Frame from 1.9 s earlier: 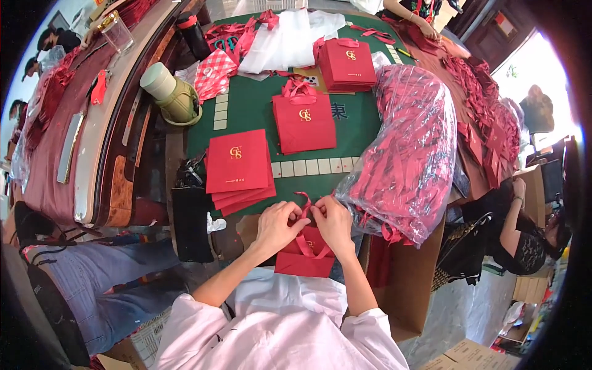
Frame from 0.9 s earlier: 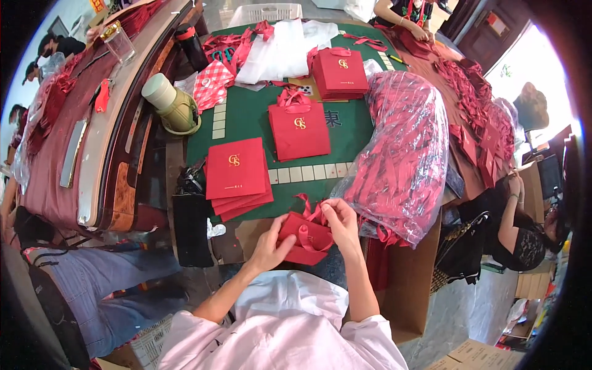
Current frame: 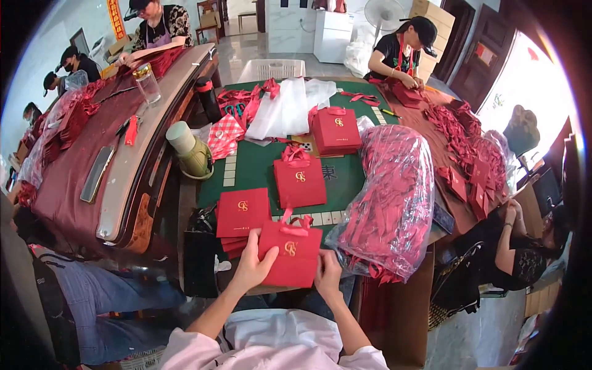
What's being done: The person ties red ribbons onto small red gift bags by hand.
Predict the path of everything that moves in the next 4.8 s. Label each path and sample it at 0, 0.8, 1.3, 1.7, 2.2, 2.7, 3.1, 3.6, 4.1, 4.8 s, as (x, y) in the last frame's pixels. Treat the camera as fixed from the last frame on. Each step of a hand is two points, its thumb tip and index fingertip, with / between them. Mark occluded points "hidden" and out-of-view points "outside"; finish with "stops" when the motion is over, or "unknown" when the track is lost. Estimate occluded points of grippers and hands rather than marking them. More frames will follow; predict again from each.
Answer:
small red gift bag with gold logo: (290, 254) (297, 189) stops
small red gift bag with gold logo: (243, 212) (243, 212) (243, 212) (243, 212) (246, 216) (277, 263) (289, 281) (295, 284) (298, 284) (300, 284)
red ribbon: hidden hidden hidden hidden (369, 270) (351, 285) (284, 319) (290, 312) (292, 311) (297, 307)
left hand: (278, 250)/(269, 231) (286, 183)/(273, 159) (299, 212)/(307, 180) (300, 201)/(298, 178) (258, 204)/(252, 190) (288, 254)/(284, 246) (294, 271)/(299, 263) (295, 276)/(300, 268) (298, 278)/(305, 272) (299, 281)/(304, 276)
right hand: (320, 257)/(320, 252) (317, 269)/(317, 264) (355, 264)/(356, 256) (352, 266)/(352, 260) (355, 277)/(357, 275) (316, 313)/(313, 312) (286, 320)/(287, 311) (305, 275)/(312, 276) (306, 276)/(314, 279) (306, 279)/(319, 281)

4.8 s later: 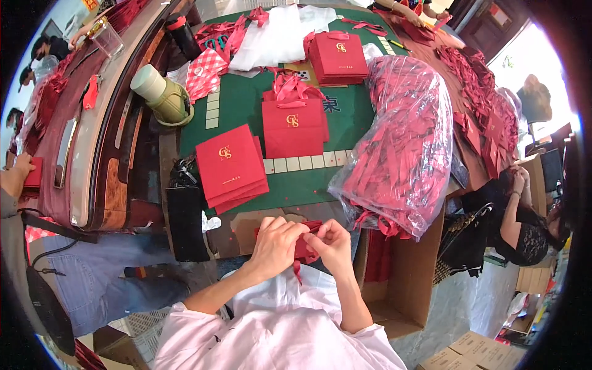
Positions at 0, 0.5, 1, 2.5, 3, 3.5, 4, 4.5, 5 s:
small red gift bag with gold logo: (300, 242) (298, 241) (300, 244) (293, 227) (300, 217) stops
red ribbon: (297, 268) (301, 264) (309, 255) (317, 236) (327, 216) (318, 229) (301, 236) (332, 205) (334, 208)
left hand: (298, 238)/(304, 232) (296, 235)/(303, 229) (303, 239)/(300, 231) (296, 208)/(291, 203) (309, 229)/(308, 221) (290, 240)/(295, 232) (290, 242)/(287, 230) (285, 220)/(283, 199) (288, 220)/(284, 207)
right hand: (306, 234)/(321, 237) (306, 232)/(317, 234) (314, 227)/(316, 222) (329, 261)/(332, 259) (319, 236)/(318, 233) (330, 230)/(338, 226) (293, 242)/(295, 234) (303, 216)/(306, 214) (302, 218)/(304, 216)

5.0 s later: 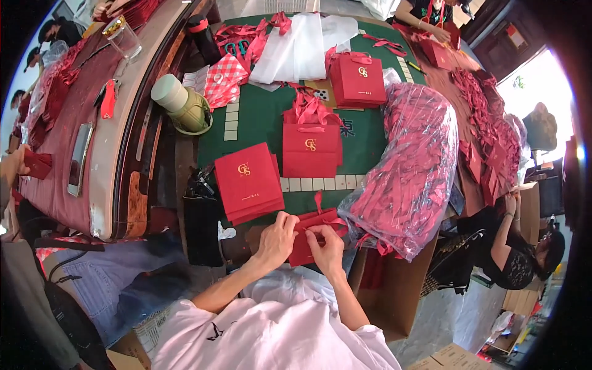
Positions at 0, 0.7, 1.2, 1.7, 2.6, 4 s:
small red gift bag with gold logo: (310, 237) (310, 239) (311, 240) (310, 237) (308, 249) (302, 260)
red ribbon: (339, 226) (336, 229) (338, 232) (338, 233) (321, 263) (312, 254)
left hand: (297, 233)/(295, 221) (289, 228)/(288, 225) (290, 230)/(289, 227) (291, 232)/(292, 229) (300, 246)/(300, 243) (303, 221)/(298, 218)
right hand: (310, 233)/(312, 231) (299, 241)/(305, 241) (299, 239)/(304, 241) (295, 238)/(301, 236) (304, 235)/(302, 232) (310, 215)/(312, 209)

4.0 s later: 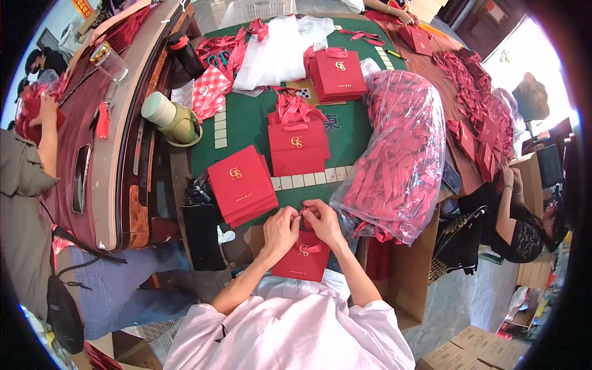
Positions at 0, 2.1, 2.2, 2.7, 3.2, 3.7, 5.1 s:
small red gift bag with gold logo: (302, 255) (297, 244) (296, 244) (299, 239) (298, 240) (300, 243) (306, 245)
red ribbon: (312, 249) (284, 202) (284, 201) (290, 198) (290, 201) (291, 211) (291, 215)
left hand: (299, 218)/(294, 216) (305, 259)/(302, 244) (306, 258)/(303, 244) (300, 238)/(300, 223) (300, 234)/(302, 217) (298, 232)/(300, 225) (309, 236)/(307, 229)
right hand: (306, 211)/(307, 206) (320, 223)/(318, 217) (328, 226)/(325, 220) (353, 234)/(355, 230) (305, 251)/(308, 247) (310, 236)/(313, 237) (323, 225)/(321, 219)

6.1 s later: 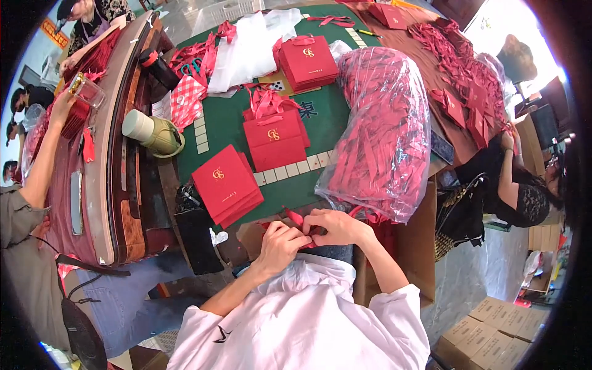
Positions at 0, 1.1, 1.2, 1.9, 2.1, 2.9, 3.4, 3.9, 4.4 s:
small red gift bag with gold logo: (296, 235) (301, 238) (302, 238) (298, 227) (294, 220) (294, 220) (294, 220) (298, 225) (298, 227)
red ribbon: (293, 216) (294, 217) (296, 216) (278, 205) (272, 202) (272, 202) (272, 202) (275, 205) (278, 207)
red ribbon: (310, 240) (308, 222) (310, 221) (304, 209) (308, 205) (314, 216) (307, 221) (314, 215) (326, 215)
left hand: (301, 242)/(307, 240) (305, 240)/(304, 238) (305, 238)/(304, 235) (296, 203)/(297, 193) (303, 229)/(301, 216) (299, 234)/(304, 230) (300, 237)/(307, 235) (283, 225)/(279, 208) (282, 224)/(281, 215)
right hand: (314, 239)/(309, 233) (313, 214)/(314, 212) (317, 213)/(319, 210) (302, 219)/(300, 214) (307, 210)/(304, 205) (304, 252)/(301, 241) (314, 249)/(310, 243) (295, 232)/(295, 225) (292, 222)/(295, 220)

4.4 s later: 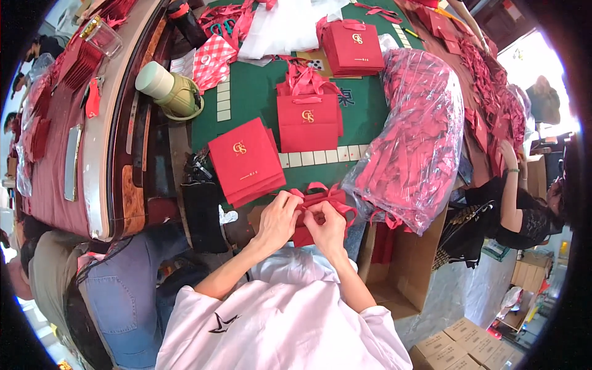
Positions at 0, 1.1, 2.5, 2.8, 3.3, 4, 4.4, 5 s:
small red gift bag with gold logo: (315, 218) (309, 225) (308, 237) (307, 234) (311, 231) (323, 239) (313, 249) (311, 114)
red ribbon: (296, 193) (294, 199) (304, 204) (305, 204) (307, 204) (311, 204) (318, 198) (293, 72)
red ribbon: (345, 211) (316, 225) (316, 241) (315, 236) (318, 232) (346, 202) (339, 201) (313, 87)
left hand: (298, 212)/(299, 203) (305, 224)/(306, 216) (305, 208)/(300, 199) (310, 205)/(307, 202) (312, 208)/(313, 203) (316, 249)/(309, 215) (307, 256)/(301, 227) (301, 129)/(282, 101)
right hand: (309, 212)/(312, 210) (315, 213)/(318, 211) (329, 204)/(336, 207) (321, 203)/(323, 200) (324, 200)/(326, 200) (357, 179)/(355, 183) (350, 185)/(348, 183) (326, 198)/(328, 199)

